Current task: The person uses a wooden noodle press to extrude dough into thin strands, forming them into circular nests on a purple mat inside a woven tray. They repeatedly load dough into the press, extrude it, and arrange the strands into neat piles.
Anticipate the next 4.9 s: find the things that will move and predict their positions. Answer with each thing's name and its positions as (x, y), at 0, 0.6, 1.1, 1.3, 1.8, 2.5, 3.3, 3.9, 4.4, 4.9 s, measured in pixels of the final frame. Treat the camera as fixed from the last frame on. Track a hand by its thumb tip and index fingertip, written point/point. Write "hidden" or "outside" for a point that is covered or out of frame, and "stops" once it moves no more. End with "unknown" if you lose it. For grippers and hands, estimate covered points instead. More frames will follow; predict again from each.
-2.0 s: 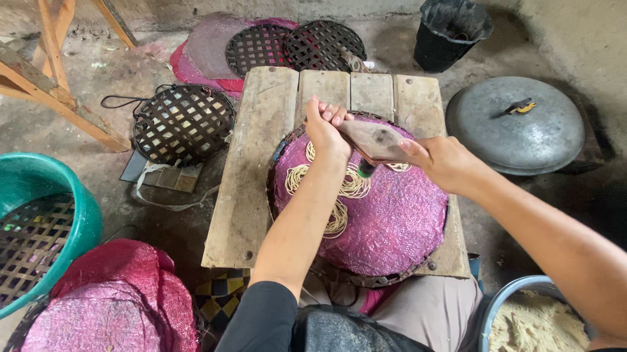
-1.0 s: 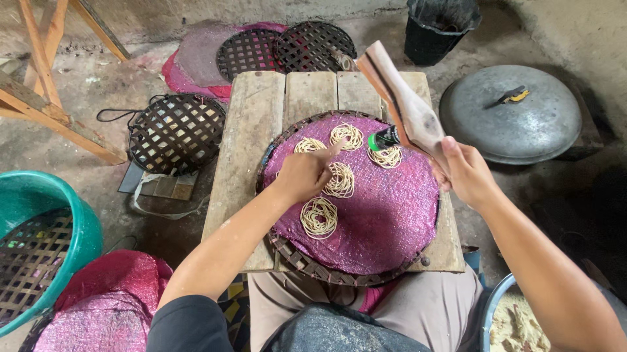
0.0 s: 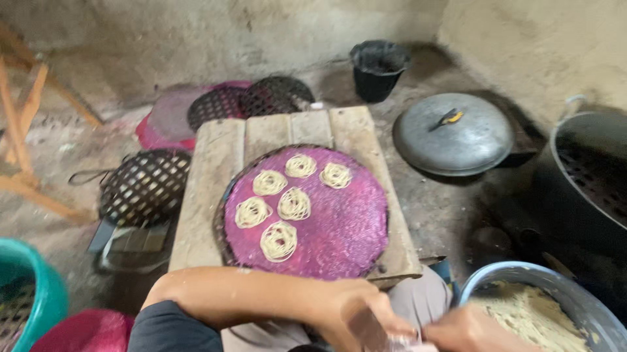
wooden noodle press: (397, 338) outside (516, 321) (520, 323) (496, 322) (456, 284) (497, 271) (511, 305) (525, 299) (538, 295)
flat wooden dough stick: hidden outside outside outside outside outside outside outside outside (602, 307)
left hand: outside/(409, 344) (451, 347)/outside (514, 346)/(519, 314) (523, 351)/(520, 284) (490, 344)/(494, 279) (457, 314)/(462, 295) (499, 286)/(501, 256) (517, 342)/(532, 309) (523, 329)/(525, 311) (530, 316)/(545, 276)
right hand: (439, 349)/(446, 343) outside outside outside (620, 341)/(620, 335) outside outside outside outside outside

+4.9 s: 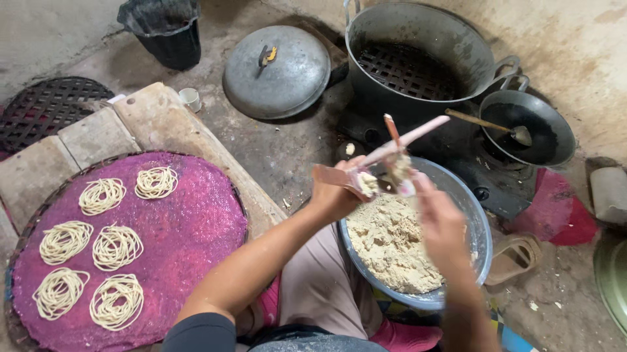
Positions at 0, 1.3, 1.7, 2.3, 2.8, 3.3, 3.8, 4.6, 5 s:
wooden noodle press: (368, 177) (274, 137) (275, 217) (180, 284) (172, 230) (157, 233) (162, 220) (246, 155) (282, 166)
flat wooden dough stick: (404, 161) (410, 202) (394, 224) stops
coiled noodle nest: hidden hidden hidden hidden hidden (110, 285) (110, 285) (124, 271) (119, 275)
left hand: (370, 195)/(367, 159) (280, 160)/(276, 149) (275, 265)/(284, 230) (195, 301)/(193, 276) outside/(3, 225) outside/(21, 248) outside/(22, 237) (192, 277)/(144, 232) (166, 273)/(165, 247)
right hand: (425, 200)/(420, 171) (423, 221)/(425, 198) (329, 160)/(292, 132) (194, 290)/(149, 214) (238, 184)/(253, 228) (197, 202)/(246, 227) (208, 195)/(253, 218) (285, 176)/(262, 178) (309, 201)/(272, 191)

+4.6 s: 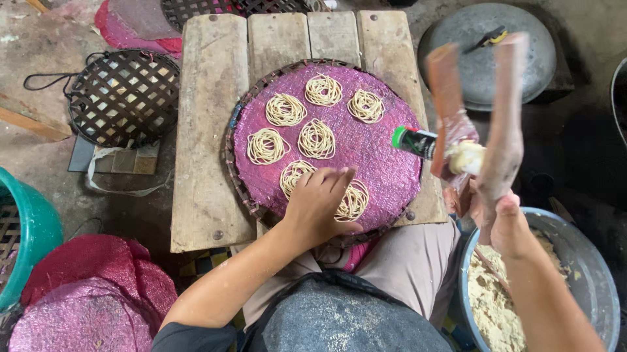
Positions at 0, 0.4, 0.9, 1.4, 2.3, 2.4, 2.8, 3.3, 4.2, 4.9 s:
wooden noodle press: (474, 156) (520, 197) (549, 227) (618, 307) (512, 129) (503, 124) (343, 137) (302, 117) (322, 94) (372, 96)
woven tray with purple mat: (325, 152) (325, 152) (325, 152) (325, 152) (335, 130) (335, 125) (329, 124) stops
coiled noodle nest: (351, 200) (344, 200) (363, 233) hidden hidden hidden hidden hidden hidden hidden
left hand: (355, 225)/(353, 168) (345, 210)/(353, 188) (356, 239)/(365, 227) (504, 283)/(541, 250) (257, 165)/(235, 133) (250, 138)/(234, 104) (215, 72)/(276, 44) (186, 80)/(217, 81) (215, 54)/(260, 49) (302, 106)/(293, 62)
right hand: (522, 210)/(460, 182) (547, 258)/(469, 203) (549, 283)/(489, 223) outside/(609, 267) (478, 172)/(478, 145) (471, 170)/(471, 151) (398, 150)/(377, 167) (337, 123)/(368, 154) (349, 101)/(358, 116) (406, 107)/(392, 134)

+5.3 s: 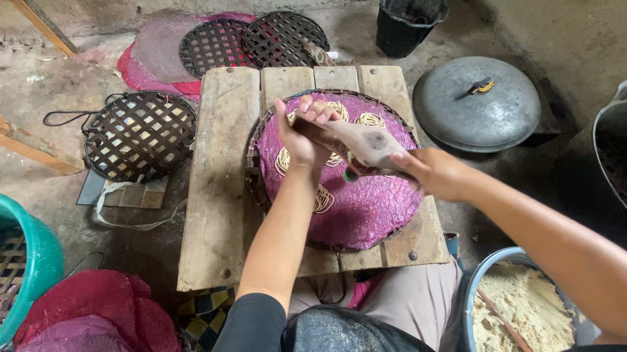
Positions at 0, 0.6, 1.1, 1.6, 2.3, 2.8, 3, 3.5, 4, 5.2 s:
wooden noodle press: (368, 149) (367, 147) (385, 132) (412, 135) (411, 180) (424, 179) (437, 171) (445, 178) (486, 177) outside
left hand: (272, 100)/(302, 115) (269, 101)/(299, 115) (314, 98)/(354, 107) (344, 155)/(336, 128) (333, 124)/(358, 143) (348, 123)/(365, 139) (365, 114)/(385, 126) (386, 174)/(389, 175) (401, 179)/(422, 139) (494, 331)/(503, 341)
right hand: (393, 156)/(411, 181) (391, 153)/(413, 183) (413, 140)/(407, 156) (438, 145)/(425, 159) (443, 188)/(438, 202) (455, 186)/(454, 198) (469, 180)/(465, 184) (480, 192)/(465, 200) (514, 206)/(486, 207) outside

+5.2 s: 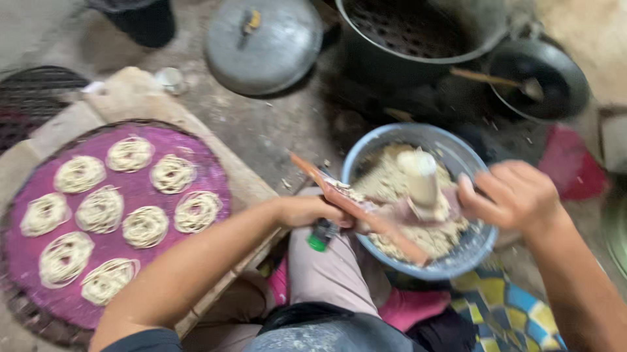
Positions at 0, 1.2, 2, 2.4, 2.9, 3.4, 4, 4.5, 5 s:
wooden noodle press: (387, 215) (335, 156) (408, 178) (382, 165) (382, 166) (386, 160) (384, 152) (399, 143) (337, 142)
flat wooden dough stick: hidden (383, 206) (430, 190) (440, 183) (437, 183) (442, 170) (424, 168) (419, 182) (397, 209)
left hand: (344, 219)/(359, 218) (343, 176)/(338, 171) (406, 198)/(410, 171) (390, 184)/(395, 161) (383, 180)/(389, 157) (382, 172)/(386, 139) (388, 166)/(391, 138) (391, 158)/(384, 110) (328, 178)/(336, 170)
right hand: (460, 189)/(460, 182) (384, 196)/(379, 197) (442, 196)/(443, 194) (463, 190)/(462, 179) (466, 191)/(467, 190) (479, 190)/(478, 184) (441, 197)/(438, 180) (419, 201)/(419, 181) (383, 182)/(398, 137)

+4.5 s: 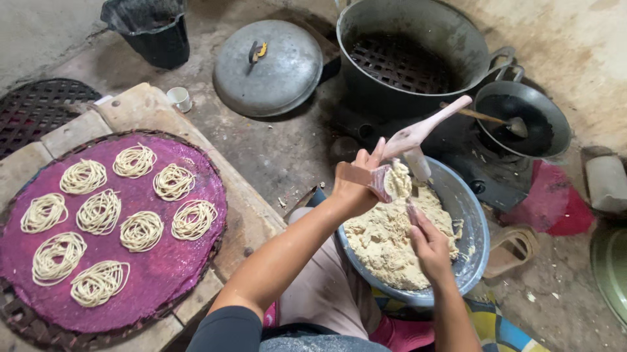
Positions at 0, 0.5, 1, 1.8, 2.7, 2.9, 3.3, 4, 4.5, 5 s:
wooden noodle press: (392, 170) (333, 165) (163, 331) (153, 233) (123, 214) (143, 202) (191, 178) (267, 172) (324, 169) (335, 147)
flat wooden dough stick: (411, 210) (391, 236) stops
coiled noodle nest: hidden hidden hidden hidden (156, 247) (156, 247) (156, 247) (160, 240) (156, 233) hidden
left hand: (384, 184)/(379, 139) (322, 200)/(330, 192) (202, 335)/(185, 308) outside outside outside (93, 206)/(149, 195) (157, 253)/(146, 255) (162, 232)/(147, 215) (194, 162)/(198, 117)
right hand: (411, 229)/(412, 209) (375, 206)/(390, 163) (208, 332)/(157, 327) (220, 199)/(235, 235) (166, 196)/(206, 220) (184, 183)/(230, 200) (219, 166)/(234, 178) (302, 183)/(254, 191) (360, 194)/(310, 208) (350, 168)/(320, 180)

